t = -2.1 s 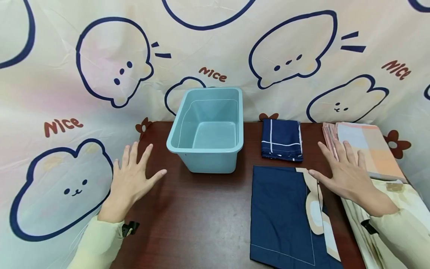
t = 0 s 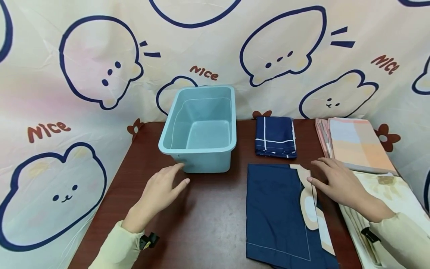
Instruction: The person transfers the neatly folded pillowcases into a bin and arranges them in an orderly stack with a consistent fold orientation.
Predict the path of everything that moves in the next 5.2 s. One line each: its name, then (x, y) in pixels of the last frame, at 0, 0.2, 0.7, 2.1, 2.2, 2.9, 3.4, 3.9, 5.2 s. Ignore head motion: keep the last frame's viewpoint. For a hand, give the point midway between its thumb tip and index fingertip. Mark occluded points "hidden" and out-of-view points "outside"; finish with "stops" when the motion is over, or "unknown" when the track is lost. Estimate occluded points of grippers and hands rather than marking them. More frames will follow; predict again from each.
left hand: (183, 172) (188, 174) (208, 182) (241, 189) (241, 189) (246, 191) (249, 196) (249, 197) (255, 195)
right hand: (306, 171) (306, 172) (306, 177) (309, 189) (308, 189) (306, 200) (310, 201) (307, 200) (309, 190)

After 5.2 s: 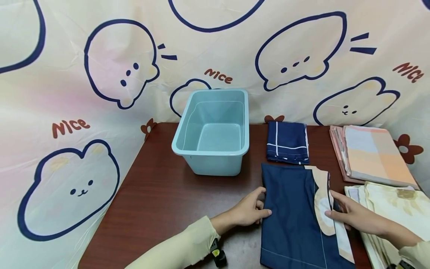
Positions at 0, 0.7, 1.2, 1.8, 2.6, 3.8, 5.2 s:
navy pillowcase with beige cartoon print: (302, 217) (304, 208) (308, 198) (308, 187) (298, 164) (275, 138) (247, 116)
left hand: (266, 200) (264, 188) (266, 176) (263, 164) (254, 142) (234, 114) (210, 94)
right hand: (322, 199) (328, 185) (335, 173) (330, 160) (324, 145) (306, 124) (273, 101)

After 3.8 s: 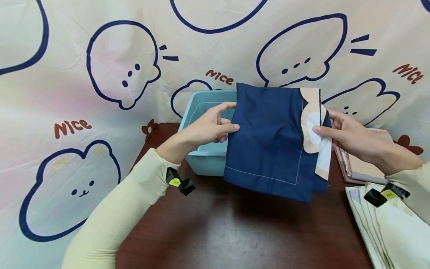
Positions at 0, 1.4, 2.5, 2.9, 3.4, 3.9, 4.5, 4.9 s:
navy pillowcase with beige cartoon print: (277, 139) (249, 117) (224, 106) (216, 107) (211, 109) (208, 108) (211, 109) (211, 118)
left hand: (236, 115) (212, 95) (189, 84) (182, 83) (181, 85) (180, 83) (184, 86) (187, 94)
right hand: (308, 124) (275, 102) (249, 89) (240, 88) (232, 93) (231, 94) (231, 95) (232, 104)

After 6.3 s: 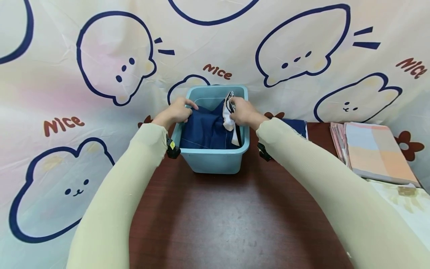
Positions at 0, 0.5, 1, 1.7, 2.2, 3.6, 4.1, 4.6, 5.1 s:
navy pillowcase with beige cartoon print: (210, 129) (212, 128) (213, 128) (221, 134) stops
left hand: (190, 109) (191, 108) (191, 109) (195, 111) (192, 106) (196, 109) (201, 111) (209, 115) (222, 128)
right hand: (225, 106) (228, 104) (228, 105) (226, 110) (226, 108) (235, 114) (240, 121) (251, 128) (264, 136)

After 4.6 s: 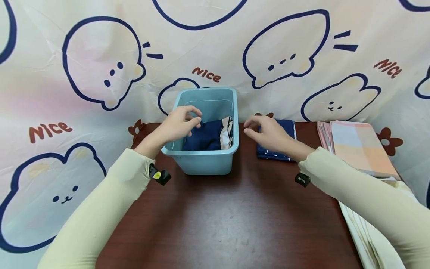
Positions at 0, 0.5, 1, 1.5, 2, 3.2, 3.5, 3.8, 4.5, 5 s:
left hand: (198, 117) (211, 129) (222, 141) (236, 148) (254, 163) (262, 171) (263, 164) (265, 161) (260, 147) (261, 145)
right hand: (240, 129) (252, 136) (266, 143) (275, 145) (283, 147) (289, 152) (293, 151) (294, 148) (295, 144) (294, 144)

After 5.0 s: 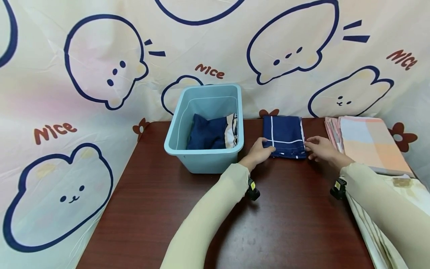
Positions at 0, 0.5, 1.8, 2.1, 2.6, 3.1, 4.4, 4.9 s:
navy pillowcase with white stripes: (284, 137) (287, 146) (290, 152) (290, 154) (290, 155) (291, 155) (294, 156) (301, 156)
left hand: (266, 143) (264, 148) (267, 150) (267, 157) (267, 159) (268, 154) (270, 155) (275, 156)
right hand: (301, 141) (299, 147) (303, 159) (301, 159) (303, 159) (305, 159) (309, 161) (317, 158)

